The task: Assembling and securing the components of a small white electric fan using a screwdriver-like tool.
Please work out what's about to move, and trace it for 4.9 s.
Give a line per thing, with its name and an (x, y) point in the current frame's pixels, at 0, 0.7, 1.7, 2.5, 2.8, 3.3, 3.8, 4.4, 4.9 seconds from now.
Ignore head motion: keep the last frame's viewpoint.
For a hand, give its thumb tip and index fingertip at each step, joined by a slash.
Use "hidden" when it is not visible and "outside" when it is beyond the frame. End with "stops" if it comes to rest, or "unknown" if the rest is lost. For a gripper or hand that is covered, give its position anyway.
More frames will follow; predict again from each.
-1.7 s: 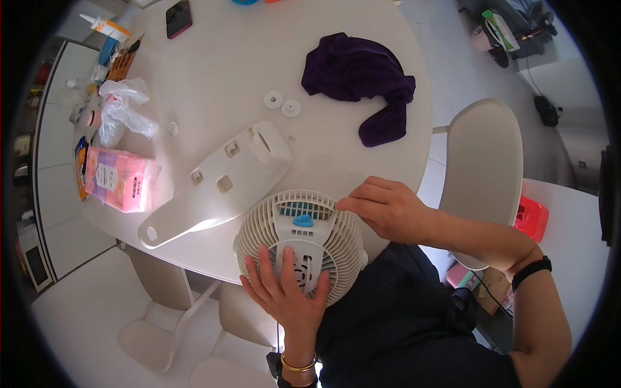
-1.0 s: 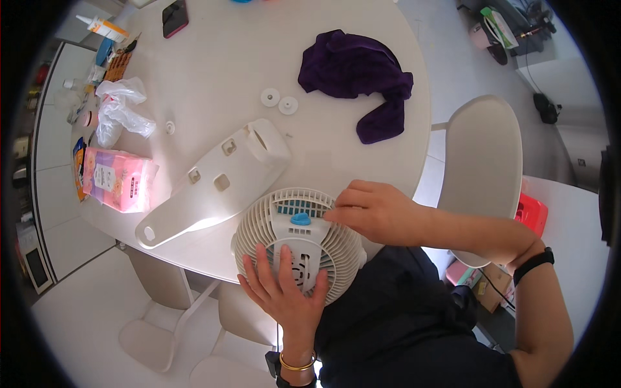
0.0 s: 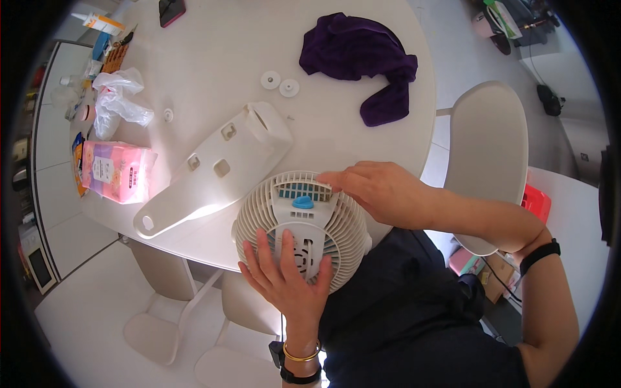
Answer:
small metal screwdriver tool: hidden hidden (341, 188) (348, 191) (348, 183) (347, 182) (354, 181) stops
right hand: (349, 199)/(337, 190) (347, 196)/(337, 187) (348, 196)/(343, 184) (355, 195)/(347, 184) (357, 188)/(350, 178) (353, 188)/(348, 178) (348, 190)/(343, 183) stops

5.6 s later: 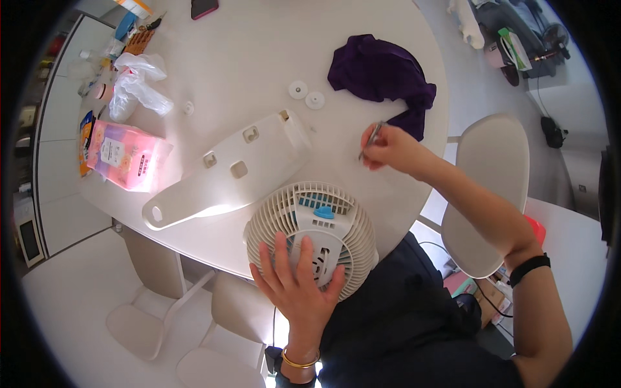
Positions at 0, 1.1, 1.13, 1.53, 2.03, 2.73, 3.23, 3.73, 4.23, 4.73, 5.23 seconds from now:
small metal screwdriver tool: (371, 141) (399, 196) (400, 201) (388, 217) (386, 192) (384, 180) (359, 194) (353, 190) (350, 190) (355, 194) (361, 176)
left hand: (340, 264)/(305, 239) (335, 257)/(292, 241) (335, 258)/(291, 242) (325, 265)/(288, 245) (322, 269)/(278, 257) (327, 274)/(283, 259) (329, 272)/(287, 251) (323, 270)/(278, 249) (315, 277)/(278, 250) (320, 271)/(278, 249) (317, 269)/(279, 243)
right hand: (365, 151)/(365, 149) (390, 197)/(386, 192) (392, 200)/(389, 196) (383, 223)/(384, 214) (389, 197)/(386, 189) (393, 186)/(385, 179) (374, 204)/(368, 195) (372, 200)/(362, 191) (370, 197)/(360, 191) (357, 211)/(353, 202) (349, 190)/(355, 184)

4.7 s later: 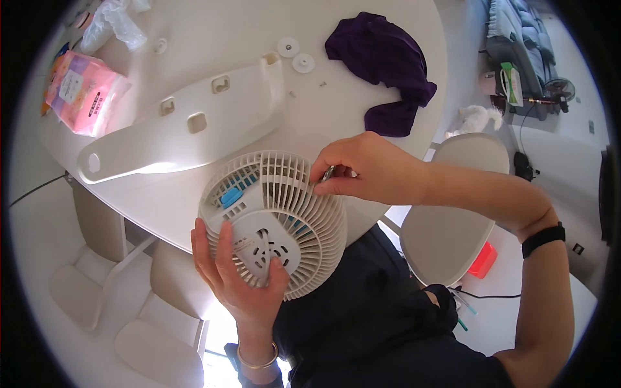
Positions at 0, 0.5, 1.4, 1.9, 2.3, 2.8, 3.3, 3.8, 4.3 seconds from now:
small metal screwdriver tool: (327, 175) (337, 155) (335, 162) (334, 170) (325, 177) (329, 183) (334, 189) (339, 198) (353, 182)
left hand: (270, 257)/(225, 225) (267, 254)/(228, 218) (272, 253)/(233, 218) (272, 254)/(230, 220) (273, 253)/(231, 220) (276, 251)/(233, 218) (281, 254)/(236, 223) (282, 264)/(233, 233) (286, 268)/(228, 232)
right hand: (326, 194)/(322, 184) (321, 168)/(327, 163) (339, 172)/(347, 158) (336, 182)/(346, 170) (335, 189)/(339, 177) (346, 199)/(330, 182) (329, 205)/(325, 187) (331, 206)/(335, 189) (361, 188)/(355, 189)

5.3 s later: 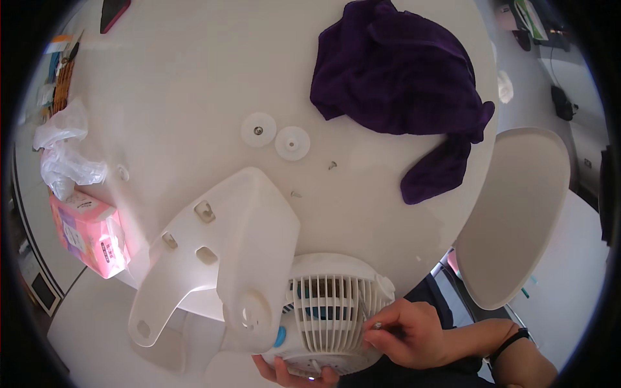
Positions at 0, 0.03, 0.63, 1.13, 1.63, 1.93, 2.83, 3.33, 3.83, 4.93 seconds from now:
white round fan head with blue knob: (325, 313) (325, 313) (323, 315) (320, 315) (321, 314) (322, 313) (313, 329) (315, 334) stops
small metal screwdriver tool: (371, 320) (371, 320) (363, 315) (360, 314) (357, 333) (360, 319) (369, 277) hidden hidden (380, 252)
left hand: (332, 364)/(275, 356) (332, 365)/(275, 356) (330, 368)/(268, 359) (327, 366)/(267, 360) (329, 367)/(270, 359) (330, 366)/(272, 358) (327, 337)/(283, 330) (324, 331)/(282, 333) (328, 328)/(288, 333) (332, 328)/(289, 329)
right hand: (363, 339)/(371, 327) (363, 339)/(371, 327) (353, 346)/(362, 333) (349, 347)/(358, 333) (351, 344)/(355, 329) (356, 344)/(358, 329) (375, 292)/(388, 277) (377, 278)/(388, 261) (402, 266)/(395, 265) (376, 271)/(388, 242)

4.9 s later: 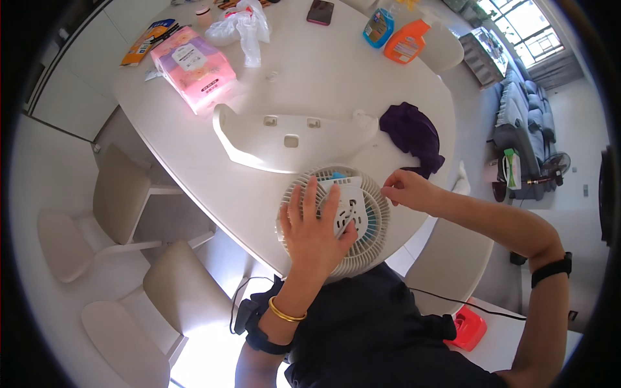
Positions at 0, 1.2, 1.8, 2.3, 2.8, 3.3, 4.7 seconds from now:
small metal screwdriver tool: (384, 188) (388, 197) (390, 196) (392, 195) (380, 205) hidden hidden
left hand: (344, 224)/(336, 187) (337, 224)/(336, 188) (332, 228)/(334, 191) (328, 228)/(331, 191) (325, 228)/(330, 190) (329, 228)/(331, 192) (322, 229)/(324, 193)
right hand: (382, 192)/(386, 192) (388, 202)/(395, 215) (399, 205)/(397, 201) (387, 193)/(390, 194) (386, 212)/(388, 210) (393, 219)/(394, 210) (382, 217)/(390, 219)

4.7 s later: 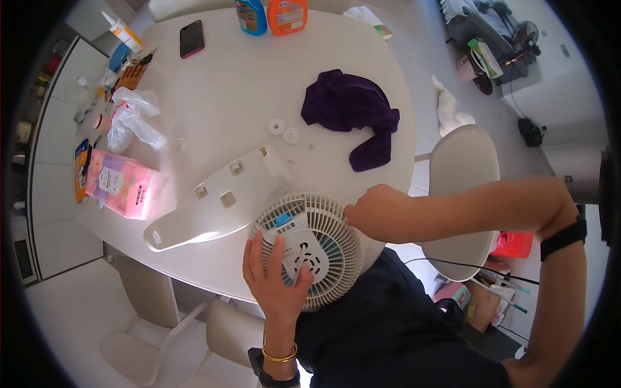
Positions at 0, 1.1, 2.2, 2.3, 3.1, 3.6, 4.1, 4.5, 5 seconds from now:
small metal screwdriver tool: hidden hidden (350, 210) (349, 210) (350, 213) (353, 208) (351, 208) (353, 206) (354, 191)
right hand: (354, 224)/(366, 220) (367, 220)/(352, 207) (358, 216)/(362, 211) (357, 217)/(360, 211) (354, 220)/(356, 214) (357, 212)/(357, 207) (352, 215)/(348, 210) (352, 205)/(356, 197) (347, 203)/(348, 191)

